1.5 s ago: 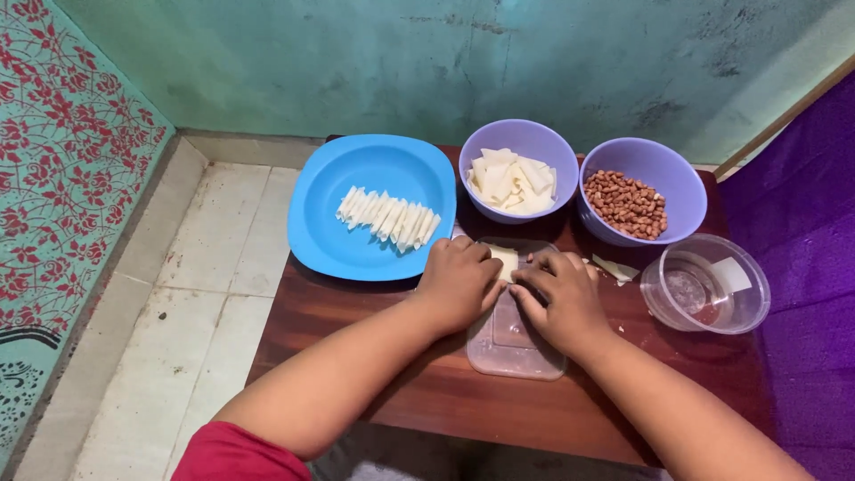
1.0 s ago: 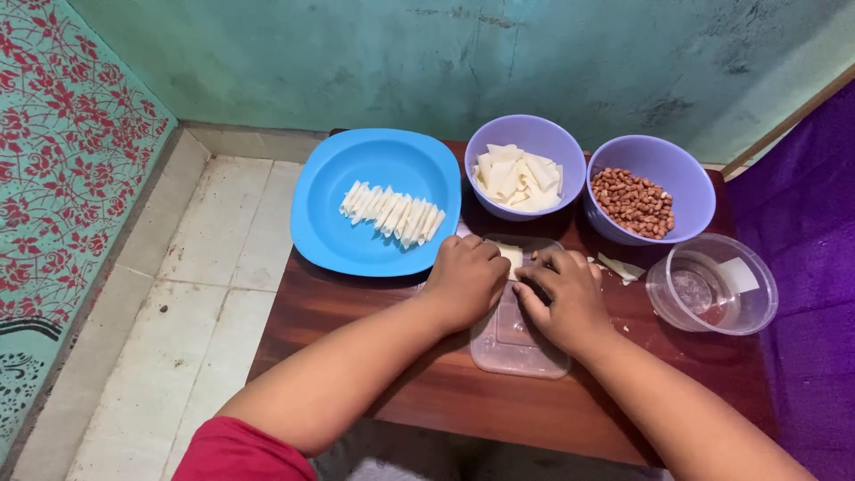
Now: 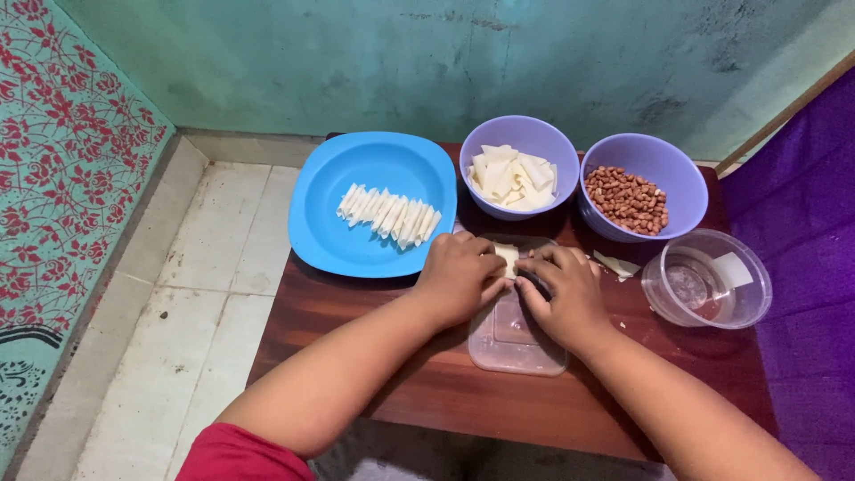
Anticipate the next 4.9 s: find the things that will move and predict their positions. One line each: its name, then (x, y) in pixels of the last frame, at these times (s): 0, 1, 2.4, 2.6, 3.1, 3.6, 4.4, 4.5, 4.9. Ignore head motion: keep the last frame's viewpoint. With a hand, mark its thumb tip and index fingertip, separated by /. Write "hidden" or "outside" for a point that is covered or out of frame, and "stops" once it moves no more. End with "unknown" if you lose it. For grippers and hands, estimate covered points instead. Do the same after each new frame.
thin white pastry wrapper: (506, 261) (505, 262) (530, 265) (526, 274) (522, 269) (524, 274) (509, 268) stops
left hand: (505, 281)/(498, 269) (486, 260)/(489, 263) (517, 264)/(517, 271) (516, 273)/(515, 272) (511, 277)/(513, 269) (513, 277)/(518, 268) (509, 270)/(509, 259) (507, 270)/(508, 258) (507, 263)/(505, 252)
right hand: (520, 282)/(517, 268) (515, 281)/(514, 274) (527, 276)/(526, 279) (533, 276)/(532, 271) (533, 279)/(533, 275) (535, 271)/(533, 244) (531, 285)/(528, 284) (533, 282)/(529, 282) (563, 263)/(567, 264)

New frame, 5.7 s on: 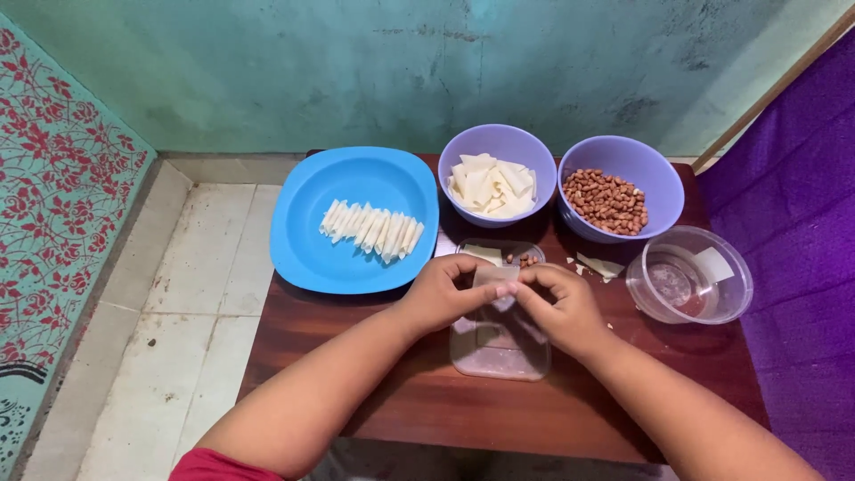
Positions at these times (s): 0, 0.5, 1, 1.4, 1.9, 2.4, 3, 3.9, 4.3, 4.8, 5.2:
thin white pastry wrapper: (496, 282) (494, 278) (494, 274) (494, 272) (499, 267) (498, 264) (502, 269) (499, 269) (498, 273) stops
left hand: (499, 293)/(496, 277) (485, 267)/(487, 257) (482, 278)/(483, 279) (487, 269)/(489, 267) (488, 267)/(490, 271) (490, 274)/(494, 273) (496, 279)/(500, 278) (491, 284)/(493, 275) (491, 286)/(498, 274) (492, 289)/(498, 281) (491, 291)/(498, 283)
right hand: (512, 289)/(511, 290) (517, 271)/(512, 254) (517, 271)/(516, 259) (519, 272)/(518, 259) (511, 292)/(513, 284) (503, 287)/(502, 284) (505, 289)/(505, 286) (503, 292)/(504, 283) (504, 293)/(507, 287) stops

